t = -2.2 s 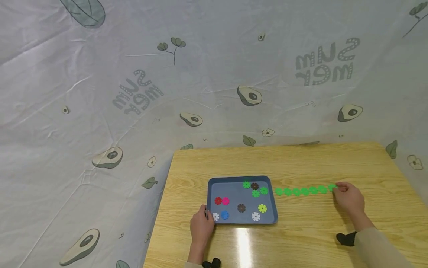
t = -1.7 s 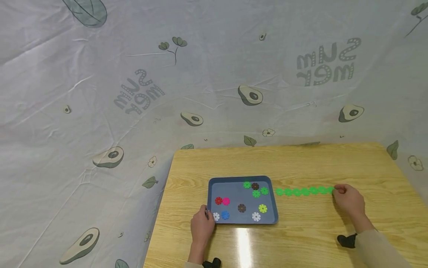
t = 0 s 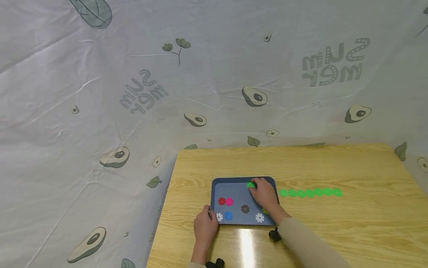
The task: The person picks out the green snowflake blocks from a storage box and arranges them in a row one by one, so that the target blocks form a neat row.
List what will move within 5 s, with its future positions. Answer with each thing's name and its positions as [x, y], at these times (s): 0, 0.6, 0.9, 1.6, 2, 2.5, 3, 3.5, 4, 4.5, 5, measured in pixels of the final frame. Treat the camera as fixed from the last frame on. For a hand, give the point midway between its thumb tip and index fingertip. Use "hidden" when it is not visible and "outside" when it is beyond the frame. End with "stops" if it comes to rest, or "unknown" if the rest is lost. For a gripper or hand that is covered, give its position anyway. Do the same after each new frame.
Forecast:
green snowflake block: [250, 185] [252, 185] [254, 183] [289, 175] [327, 179] [353, 193] [348, 192] stops
right hand: [254, 184] [254, 184] [256, 183] [291, 174] [328, 178] [358, 191] [353, 190] [337, 185] [284, 184] [260, 192] [261, 194]

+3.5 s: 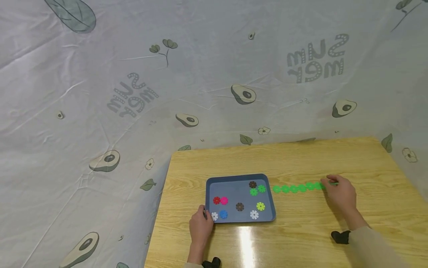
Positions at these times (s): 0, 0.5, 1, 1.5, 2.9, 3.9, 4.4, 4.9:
green snowflake block: [253, 191] [253, 191] [253, 191] [252, 191] [301, 178] [348, 185] stops
right hand: [327, 179] [276, 180] [253, 190] [254, 191] [304, 173] [353, 182] [353, 182] [317, 174]

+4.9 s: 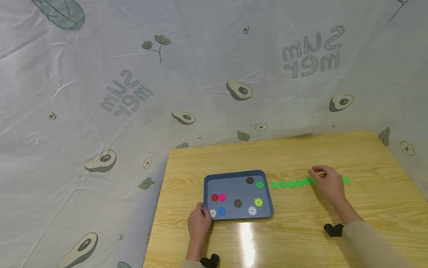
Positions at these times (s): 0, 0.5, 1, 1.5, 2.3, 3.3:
green snowflake block: [259, 185] [259, 185] [259, 185] [259, 185] [272, 178] [358, 177]
right hand: [314, 170] [265, 180] [261, 183] [261, 186] [274, 179] [366, 174]

